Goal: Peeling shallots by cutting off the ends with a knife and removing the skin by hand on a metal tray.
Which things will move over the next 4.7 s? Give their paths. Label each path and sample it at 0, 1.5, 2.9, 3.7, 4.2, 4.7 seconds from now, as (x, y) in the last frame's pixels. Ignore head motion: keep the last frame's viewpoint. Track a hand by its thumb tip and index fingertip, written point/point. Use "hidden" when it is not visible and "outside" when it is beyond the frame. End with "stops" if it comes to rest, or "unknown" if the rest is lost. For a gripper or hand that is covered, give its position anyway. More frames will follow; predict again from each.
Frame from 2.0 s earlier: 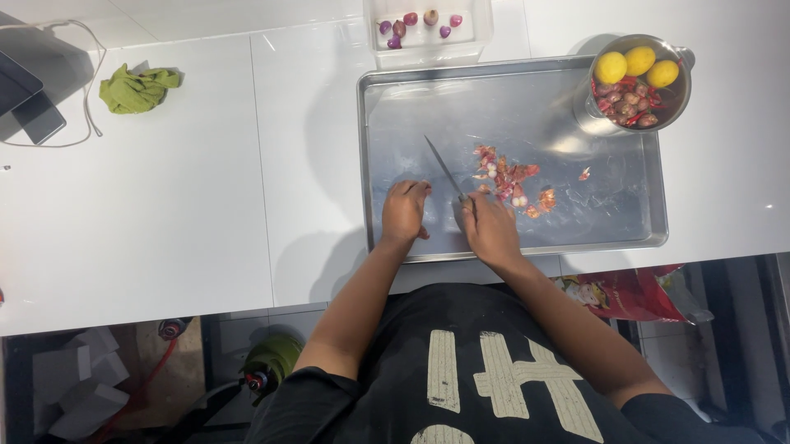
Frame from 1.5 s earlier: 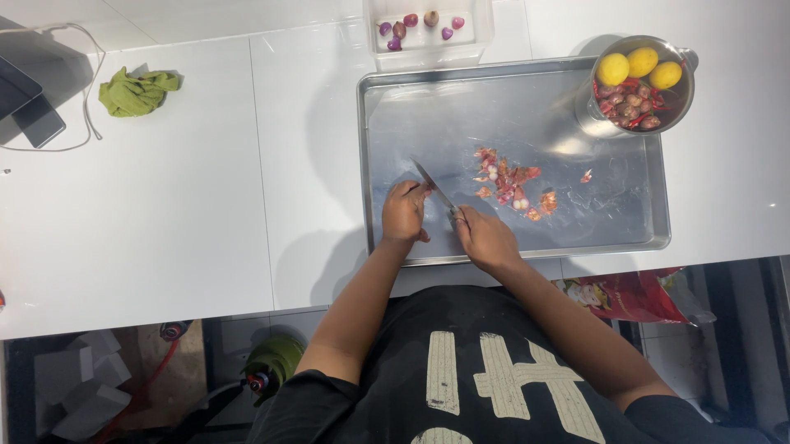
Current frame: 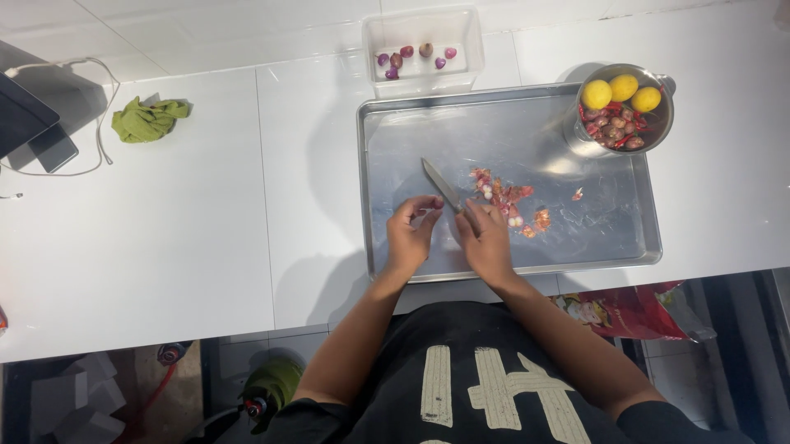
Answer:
knife with wooden handle: (454, 203) (448, 205) (448, 205) (448, 205) (448, 205) (501, 189)
small purple shallot: (437, 202) (464, 189) (487, 195) (484, 191) (438, 117) (419, 81)
left hand: (441, 208)/(437, 199) (460, 194)/(467, 183) (481, 204)/(484, 185) (474, 199)/(474, 175) (444, 120)/(440, 110) (491, 57)/(487, 33)
right hand: (458, 214)/(466, 200) (501, 204)/(506, 202) (493, 201)/(487, 199) (508, 188)/(503, 194) (490, 214)/(491, 195) (487, 214)/(486, 207)

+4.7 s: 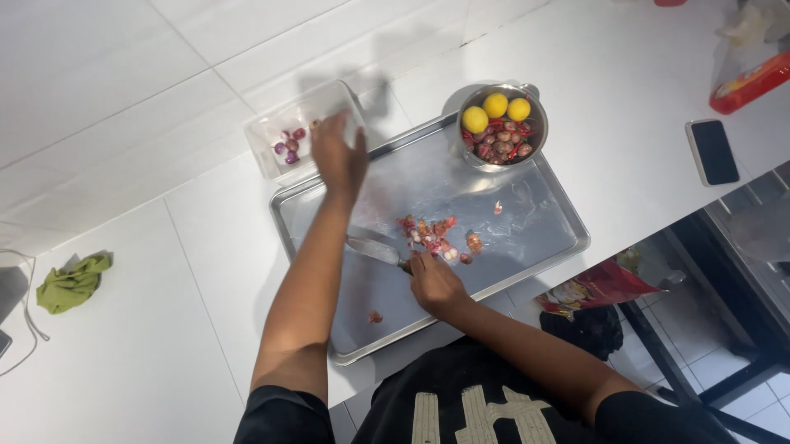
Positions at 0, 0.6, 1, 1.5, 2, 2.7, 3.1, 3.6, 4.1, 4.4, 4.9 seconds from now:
knife with wooden handle: (397, 260) (489, 239) (499, 244) (458, 255) (427, 284) (494, 227) (451, 262) (418, 265) (420, 268) (410, 264) (414, 264)
small purple shallot: (313, 162) (287, 131) stops
small two-lobed shallot: hidden hidden hidden (345, 230) (338, 282) (425, 272) (395, 261) stops
left hand: (360, 130)/(348, 111) (491, 138)/(493, 139) (510, 134)/(509, 130) (364, 226)/(338, 216) (349, 285)/(335, 275) (437, 274)/(432, 272) (400, 264)/(396, 258) (398, 259)/(392, 252) stops
right hand: (413, 267)/(411, 260) (485, 262)/(480, 255) (492, 263)/(482, 250) (470, 269)/(460, 255) (456, 292)/(453, 279) (507, 239)/(503, 235) (462, 276)/(463, 262) (437, 285)/(420, 266) (443, 287)/(424, 268) (434, 281)/(417, 264) (431, 276)/(414, 258)

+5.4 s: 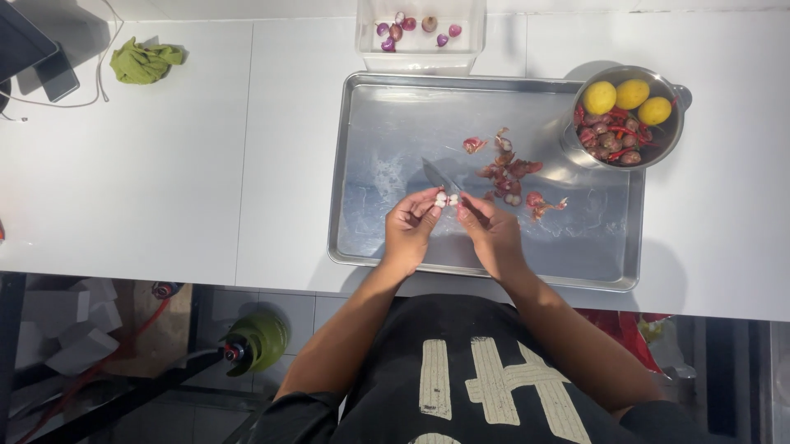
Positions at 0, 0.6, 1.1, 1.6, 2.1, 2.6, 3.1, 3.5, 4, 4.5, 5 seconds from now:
small two-lobed shallot: (442, 199) (456, 205) (454, 202) (463, 199) (465, 54) (461, 40) (457, 26) stops
reddish shallot: hidden hidden hidden hidden hidden hidden hidden (605, 124) (514, 192) (467, 213) (444, 207)
left hand: (441, 208)/(437, 189) (456, 208)/(448, 193) (459, 217)/(447, 187) (456, 204)/(456, 187) (419, 176)/(412, 167) (418, 54)/(435, 16) (441, 188)/(448, 166) (422, 192)/(426, 175) (517, 197)/(515, 176) (465, 219)/(467, 199) (443, 213)/(439, 191)
right hand: (459, 210)/(460, 196) (459, 202)/(455, 209) (480, 208)/(479, 194) (465, 185)/(458, 192) (460, 39)/(457, 48) (532, 185)/(533, 181) (593, 138)/(592, 127) (605, 139)/(605, 123) (516, 199)/(528, 187) (470, 222)/(476, 207) (487, 212)/(495, 193)

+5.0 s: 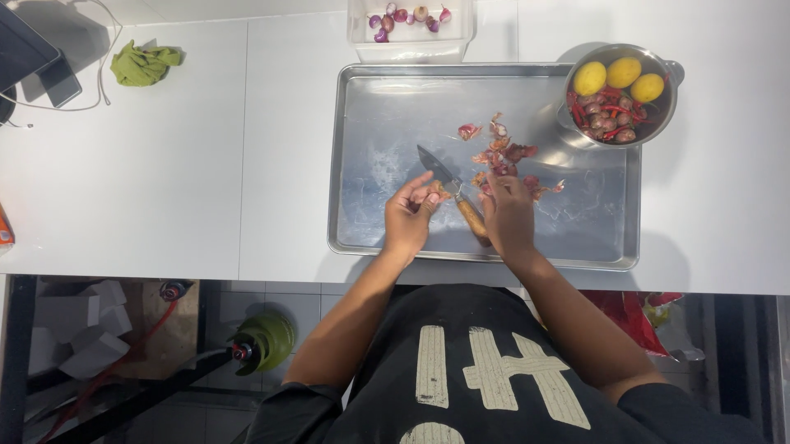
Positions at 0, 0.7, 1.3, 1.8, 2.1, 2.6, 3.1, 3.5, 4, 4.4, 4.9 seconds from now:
knife with wooden handle: (454, 191) (453, 200) (432, 205) (431, 203) (427, 199) (410, 183) (426, 194) (448, 184) stops
reddish shallot: (438, 190) (422, 198) (413, 193) (416, 192) (416, 193) (412, 194) (409, 190) (427, 193) (438, 192) (444, 192) (464, 213)
left hand: (438, 196)/(432, 175) (430, 204)/(428, 200) (417, 201)/(413, 191) (414, 199)/(413, 189) (410, 199)/(413, 190) (412, 199)/(413, 191) (416, 198)/(410, 184) (427, 204)/(423, 182) (443, 203)/(434, 184) (434, 193)/(444, 182) (474, 221)/(468, 201)
right hand: (482, 195)/(488, 175) (459, 223)/(464, 217) (443, 226)/(435, 201) (446, 229)/(438, 203) (444, 225)/(435, 201) (432, 217)/(423, 193) (438, 218)/(437, 185) (440, 198)/(445, 189) (443, 188)/(442, 188) (452, 192)/(453, 194) (492, 204)/(490, 204)

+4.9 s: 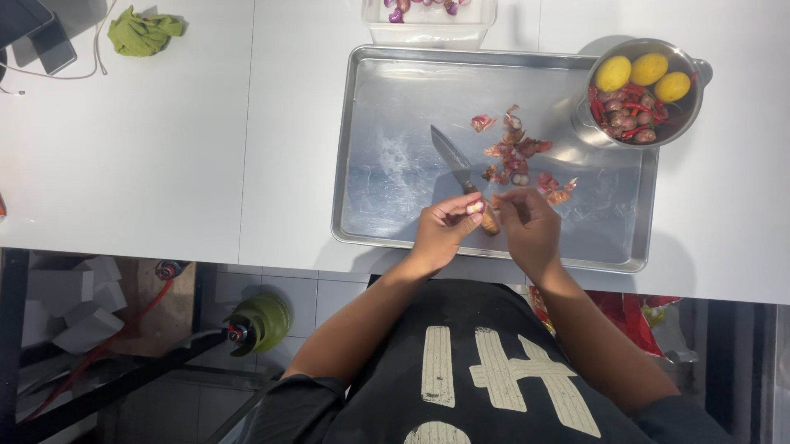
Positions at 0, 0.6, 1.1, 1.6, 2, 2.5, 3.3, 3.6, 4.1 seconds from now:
reddish shallot: (474, 207) (481, 213) (484, 214) (476, 213) (473, 201) (481, 205) (478, 192) (481, 190) (474, 193)
left hand: (485, 216)/(479, 196) (483, 221)/(479, 204) (473, 218)/(480, 209) (480, 210)/(475, 199) (474, 213)/(468, 191) (485, 211)/(486, 195) (469, 196)/(476, 173) (476, 203)/(476, 174) (469, 197)/(477, 172)
right hand: (504, 200)/(503, 200) (494, 202)/(489, 209) (485, 209)/(481, 207) (489, 195)/(486, 203) (499, 194)/(499, 190) (491, 201)/(491, 198) (495, 190)/(496, 186) (497, 185)/(497, 189) (511, 179)/(522, 174)

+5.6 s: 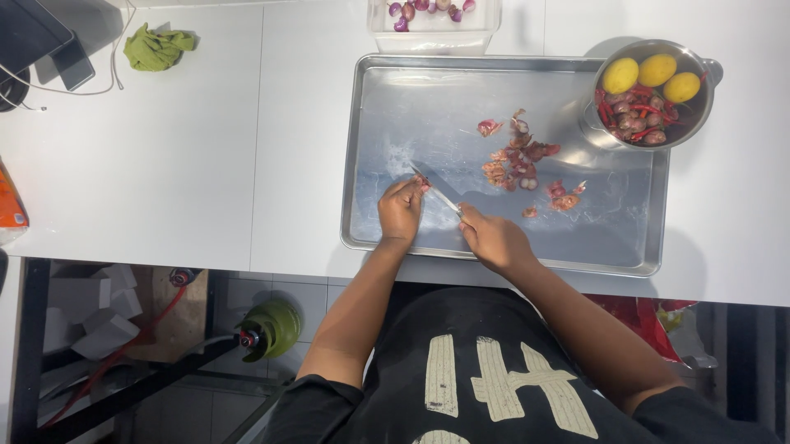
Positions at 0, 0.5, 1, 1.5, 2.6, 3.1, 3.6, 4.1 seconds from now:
knife with wooden handle: (452, 206) (442, 202) (470, 183) (460, 166) stops
reddish shallot: (422, 184) (422, 184) (420, 184) (465, 201) (476, 198) (478, 171) (471, 146) (454, 152)
left hand: (429, 186)/(424, 182) (428, 185)/(423, 182) (430, 192)/(423, 186) (468, 212)/(457, 206) (483, 200)/(475, 186) (467, 166)/(471, 169) (451, 155)/(458, 165) (439, 148)/(446, 157)
right hand: (465, 228)/(459, 209) (450, 218)/(449, 200) (481, 209)/(478, 184) (467, 190)/(463, 191) (479, 199)/(480, 186) (481, 178)/(482, 165) (477, 142)/(469, 136) (464, 143)/(460, 135)

